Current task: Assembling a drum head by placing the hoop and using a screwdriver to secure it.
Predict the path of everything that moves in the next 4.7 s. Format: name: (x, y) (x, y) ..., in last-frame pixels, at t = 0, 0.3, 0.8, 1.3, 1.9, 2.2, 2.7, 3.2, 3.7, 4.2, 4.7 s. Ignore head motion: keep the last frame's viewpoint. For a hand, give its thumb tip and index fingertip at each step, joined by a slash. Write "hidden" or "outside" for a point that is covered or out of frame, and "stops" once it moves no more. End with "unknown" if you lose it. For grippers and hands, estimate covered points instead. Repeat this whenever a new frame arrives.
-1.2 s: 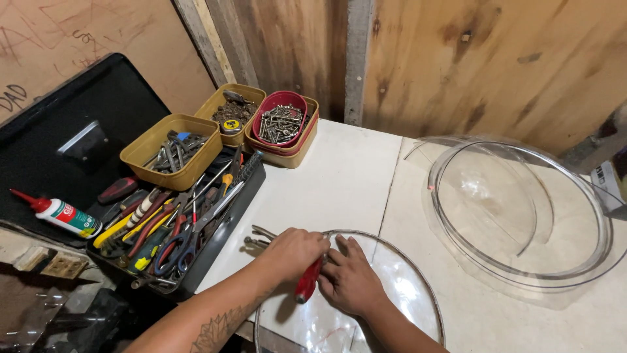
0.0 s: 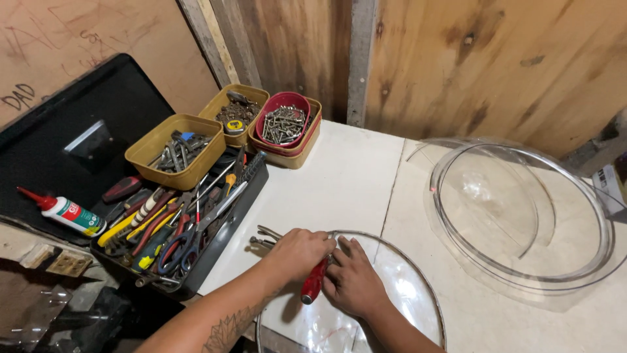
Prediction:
right hand: (323, 277)/(327, 275) (323, 275)/(338, 251) (323, 274)/(342, 260) (323, 272)/(343, 263) (325, 271)/(342, 261) (325, 272)/(341, 256) (326, 272)/(339, 254) (325, 272)/(341, 265) stops

